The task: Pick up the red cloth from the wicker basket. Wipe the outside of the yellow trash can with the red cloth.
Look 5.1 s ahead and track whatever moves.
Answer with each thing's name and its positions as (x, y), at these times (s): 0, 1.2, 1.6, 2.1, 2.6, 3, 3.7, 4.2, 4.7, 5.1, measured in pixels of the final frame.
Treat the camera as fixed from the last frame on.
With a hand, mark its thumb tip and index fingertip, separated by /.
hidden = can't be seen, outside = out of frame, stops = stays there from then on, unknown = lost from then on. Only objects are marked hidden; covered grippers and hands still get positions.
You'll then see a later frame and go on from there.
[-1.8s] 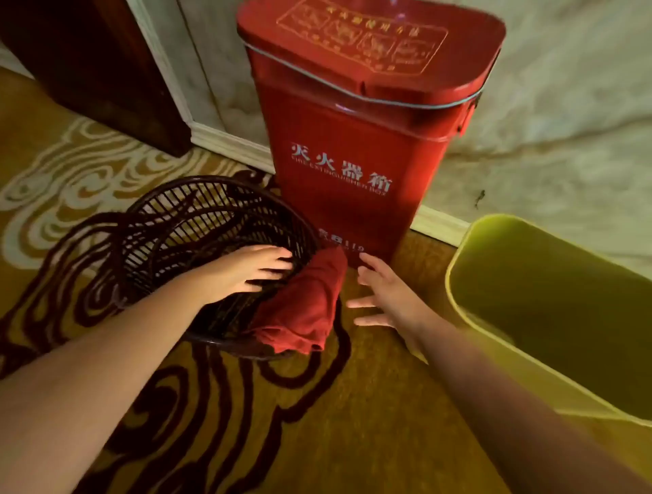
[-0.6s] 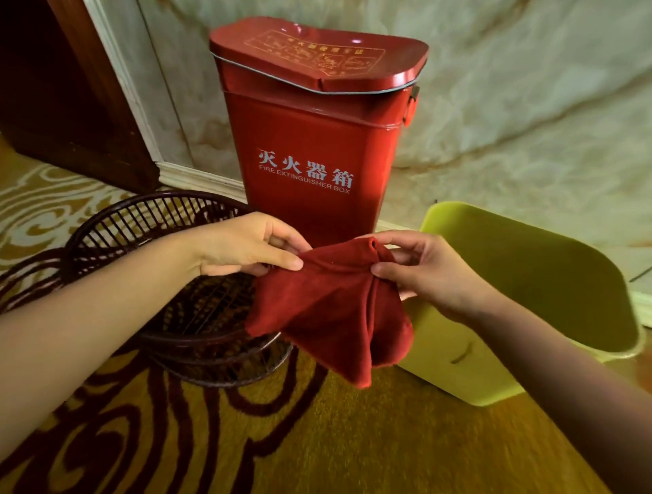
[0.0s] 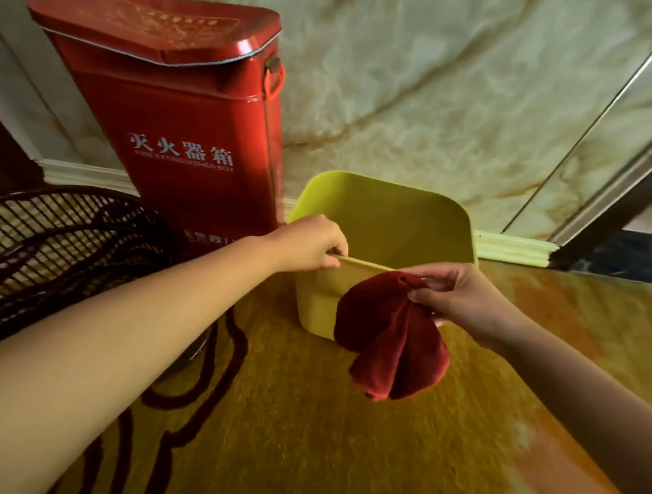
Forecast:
red cloth: (390, 334) (364, 234) (373, 229) (384, 251) (411, 249) (431, 210) (456, 207) (459, 199) (449, 210) (440, 210)
yellow trash can: (382, 250) (344, 257) (347, 254) (365, 242) (358, 244) (377, 240) (404, 226) (400, 215) (394, 207) (377, 202)
left hand: (337, 262)/(335, 264) (336, 198)/(356, 191) (306, 207)/(334, 197) (320, 205)/(350, 190) (341, 190)/(359, 174) (395, 181)/(412, 170) (406, 192)/(388, 187) (415, 184)/(405, 187) (429, 175)/(433, 170) (369, 199)/(360, 202)
right hand: (404, 296)/(388, 277) (373, 200)/(367, 188) (340, 227)/(370, 192) (349, 243)/(377, 215) (404, 229)/(417, 214) (420, 202)/(439, 184) (415, 199)/(441, 167) (429, 188)/(450, 157) (427, 199)/(449, 172) (433, 198)/(448, 176)

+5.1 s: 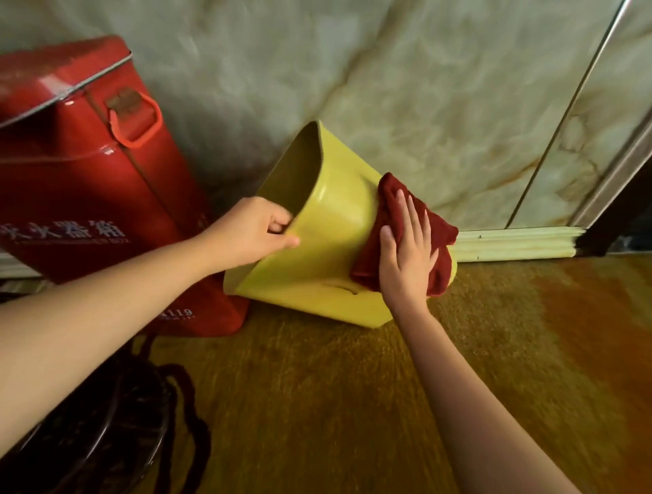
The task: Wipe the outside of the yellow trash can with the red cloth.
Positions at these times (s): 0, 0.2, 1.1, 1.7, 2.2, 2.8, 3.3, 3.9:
red cloth: (399, 236) (386, 252) (406, 319) (427, 283) (396, 294) (463, 273) (464, 325) (453, 291)
yellow trash can: (331, 232) (304, 273) (329, 266) (349, 263) (345, 261) (395, 264) (406, 246) (390, 236)
left hand: (301, 241)/(284, 251) (315, 224)/(308, 227) (300, 231)/(325, 188) (349, 226)/(373, 191) (249, 292)/(266, 287) (425, 228)/(437, 213) (367, 264)/(396, 229) (406, 263)/(428, 224)
right hand: (386, 222)/(402, 186) (361, 236)/(388, 195) (403, 291)/(424, 268) (436, 254)/(450, 237) (397, 280)/(414, 248) (451, 264)/(487, 223) (477, 308)/(498, 303) (460, 279)/(478, 255)

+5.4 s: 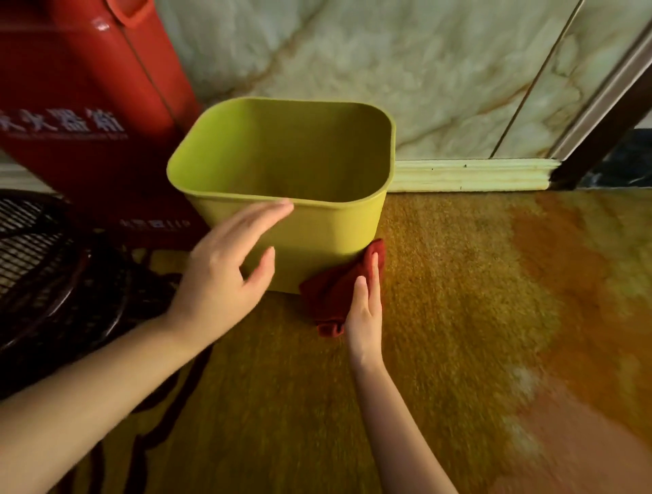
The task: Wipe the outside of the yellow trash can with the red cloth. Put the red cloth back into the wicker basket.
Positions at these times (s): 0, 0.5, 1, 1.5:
red cloth: (339, 288) (281, 336) (190, 331) (114, 343)
left hand: (277, 248)/(291, 199) (284, 325)/(292, 283) (178, 316)/(203, 281) (35, 338)/(74, 305)
right hand: (362, 274)/(375, 248) (317, 294)/(288, 278) (269, 298)/(257, 223) (178, 311)/(168, 300)

